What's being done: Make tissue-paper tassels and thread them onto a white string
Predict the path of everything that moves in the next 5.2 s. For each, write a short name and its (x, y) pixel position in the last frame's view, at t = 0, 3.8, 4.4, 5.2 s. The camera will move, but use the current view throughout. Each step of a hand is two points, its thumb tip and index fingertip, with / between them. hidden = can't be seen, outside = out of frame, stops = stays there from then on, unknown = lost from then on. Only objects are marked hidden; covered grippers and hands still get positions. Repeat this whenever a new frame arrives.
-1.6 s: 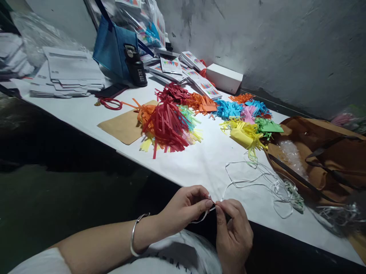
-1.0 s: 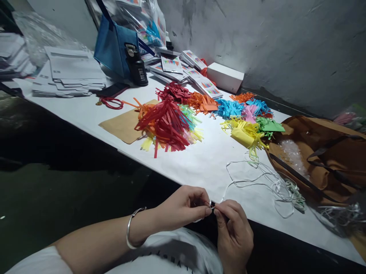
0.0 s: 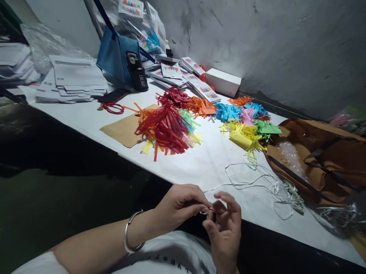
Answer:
white string: (252, 183) (254, 174) (265, 179) (253, 174)
metal needle: (210, 209) (219, 157) (225, 165) (215, 173)
green tissue tassel: hidden (181, 155) (202, 159) (187, 191)
left hand: (210, 208)/(212, 212) (188, 145)/(190, 144) unknown
right hand: (205, 218)/(219, 197) (214, 164)/(213, 161) (233, 167)/(234, 165) (214, 183)/(212, 180)

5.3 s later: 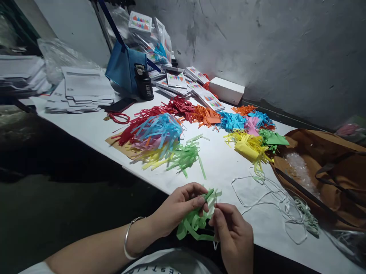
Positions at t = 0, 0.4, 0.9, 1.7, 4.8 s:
white string: (266, 198) (266, 198) (266, 198) (265, 198) (274, 205)
metal needle: (217, 202) (211, 203) (208, 208) (206, 203) (337, 94)
green tissue tassel: (196, 216) (194, 219) (195, 217) (192, 211) (222, 220)
left hand: (208, 199)/(206, 195) (206, 201)/(205, 196) (207, 207)/(204, 204) (198, 212)/(203, 213) (244, 197)/(249, 195)
right hand: (217, 210)/(213, 209) (213, 214)/(206, 216) (210, 219)/(204, 224) (204, 215)/(204, 202) (332, 97)/(326, 102)

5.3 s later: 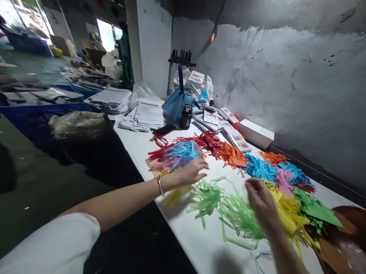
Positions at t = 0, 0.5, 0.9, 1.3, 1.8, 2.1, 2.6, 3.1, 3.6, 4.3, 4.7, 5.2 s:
white string: hidden hidden hidden (256, 231) (262, 239) (262, 240) (261, 243) (264, 250) (259, 241) (212, 228) (207, 231) (268, 252)
metal needle: hidden hidden hidden (205, 190) (207, 197) (204, 202) (200, 205) (216, 203) (230, 201) (221, 199) (217, 198) (215, 203)
yellow tissue tassel: (176, 195) (180, 184) (188, 186) (185, 205) (187, 221) (186, 221) (182, 224) (185, 225) (182, 237) (174, 233) (169, 230) (189, 225)
pink tissue tassel: (163, 164) (163, 164) (163, 164) (163, 164) (163, 164) (163, 164) (163, 164) (163, 164) (163, 164) (171, 166) (182, 170) (178, 192)
blue tissue tassel: (184, 151) (181, 142) stops
left hand: (207, 178)/(211, 175) (175, 143)/(182, 142) (195, 178)/(199, 175) (195, 188)/(196, 190) (200, 198)/(200, 200) (202, 200)/(198, 202) (199, 201)/(195, 207) (197, 214)/(198, 222) (204, 197)/(208, 199) (186, 152)/(186, 154) (186, 158)/(190, 159) (188, 180)/(192, 183)

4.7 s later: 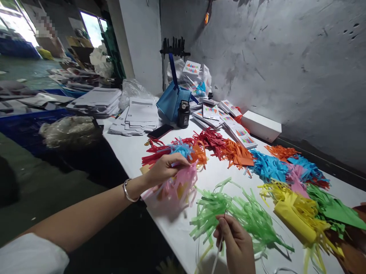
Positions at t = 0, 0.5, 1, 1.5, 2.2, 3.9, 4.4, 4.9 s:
white string: (216, 260) outside outside outside outside outside outside outside
metal needle: (225, 213) (223, 223) (221, 234) (218, 249) hidden hidden (222, 247) (218, 252)
yellow tissue tassel: (169, 266) (193, 263) (189, 269) outside outside outside outside outside
pink tissue tassel: (180, 183) (178, 214) (187, 237) (193, 270) (195, 269) outside outside outside
red tissue tassel: hidden (168, 152) (168, 152) (168, 152) (168, 152) (187, 258) outside outside
left hand: (185, 166)/(189, 167) (189, 194)/(193, 197) (197, 228)/(205, 226) (208, 250)/(210, 248) (204, 263)/(209, 265) (209, 237)/(212, 231) (212, 247)/(215, 239) (212, 249)/(197, 259)
right hand: (222, 218)/(215, 220) (220, 186)/(214, 189) (208, 226)/(199, 233) (216, 266)/outside (217, 267)/(211, 253) (225, 262)/(218, 249) (222, 267)/(213, 261) (221, 270)/(212, 266)

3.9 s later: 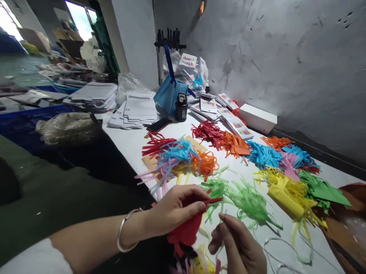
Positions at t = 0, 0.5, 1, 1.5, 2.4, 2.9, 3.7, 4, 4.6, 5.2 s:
white string: (286, 253) outside outside (300, 273) (278, 238) (282, 247) (289, 267) stops
metal needle: hidden (219, 219) (215, 222) (217, 220) (248, 211) (235, 213) (212, 217) (211, 219) (211, 224) (210, 224)
yellow tissue tassel: (203, 263) outside outside outside hidden hidden hidden hidden hidden hidden
pink tissue tassel: (186, 266) outside outside outside hidden hidden outside outside outside outside
red tissue tassel: (188, 227) (193, 250) (178, 254) (174, 253) (208, 259) (200, 267) outside outside outside outside
blue tissue tassel: (178, 151) (178, 151) (178, 151) (178, 151) (178, 151) (178, 149) (188, 243) (189, 246) (191, 234) (190, 227)
left hand: (206, 206)/(209, 203) (209, 218)/(213, 213) (210, 220)/(197, 228) (207, 219)/(195, 227) (204, 256)/(212, 262) (181, 152)/(181, 152) (203, 220)/(203, 215) (203, 221)/(203, 215) (193, 222)/(198, 221) (194, 223)/(204, 222)
right hand: (220, 226)/(214, 219) (219, 233)/(211, 231) (217, 234)/(209, 234) (218, 234)/(211, 234) (242, 215)/(239, 215) unknown

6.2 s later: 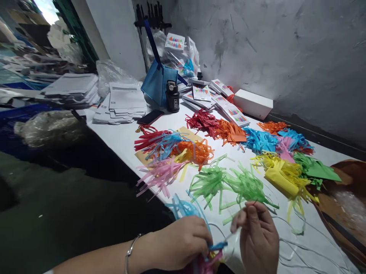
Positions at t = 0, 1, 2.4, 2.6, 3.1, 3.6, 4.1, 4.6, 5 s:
white string: (297, 247) (313, 256) (291, 250) (290, 249) (290, 248) (299, 252) (297, 250) (293, 250) (290, 252)
metal needle: (254, 202) hidden (213, 218) (212, 218) (215, 211) (253, 204) (229, 202) (213, 194) hidden
green tissue tassel: (209, 183) (209, 183) (209, 183) (209, 183) (209, 183) (209, 183) (216, 185) (205, 225) (198, 242)
pink tissue tassel: (205, 263) outside outside outside hidden hidden hidden hidden hidden
red tissue tassel: (197, 262) (213, 272) outside outside outside outside outside hidden hidden
blue tissue tassel: (192, 221) (203, 250) (190, 258) (189, 257) (191, 256) hidden hidden hidden hidden
orange tissue tassel: (199, 152) hidden (185, 209) (185, 210) (192, 215) (187, 232) (187, 254) (191, 271) hidden
right hand: (252, 207)/(249, 207) (239, 217)/(237, 210) (213, 229)/(206, 231) (213, 228)/(205, 230) (215, 218)/(213, 209) (249, 208)/(245, 205) (230, 208)/(224, 208) (208, 206)/(210, 199) (200, 213)/(199, 226)

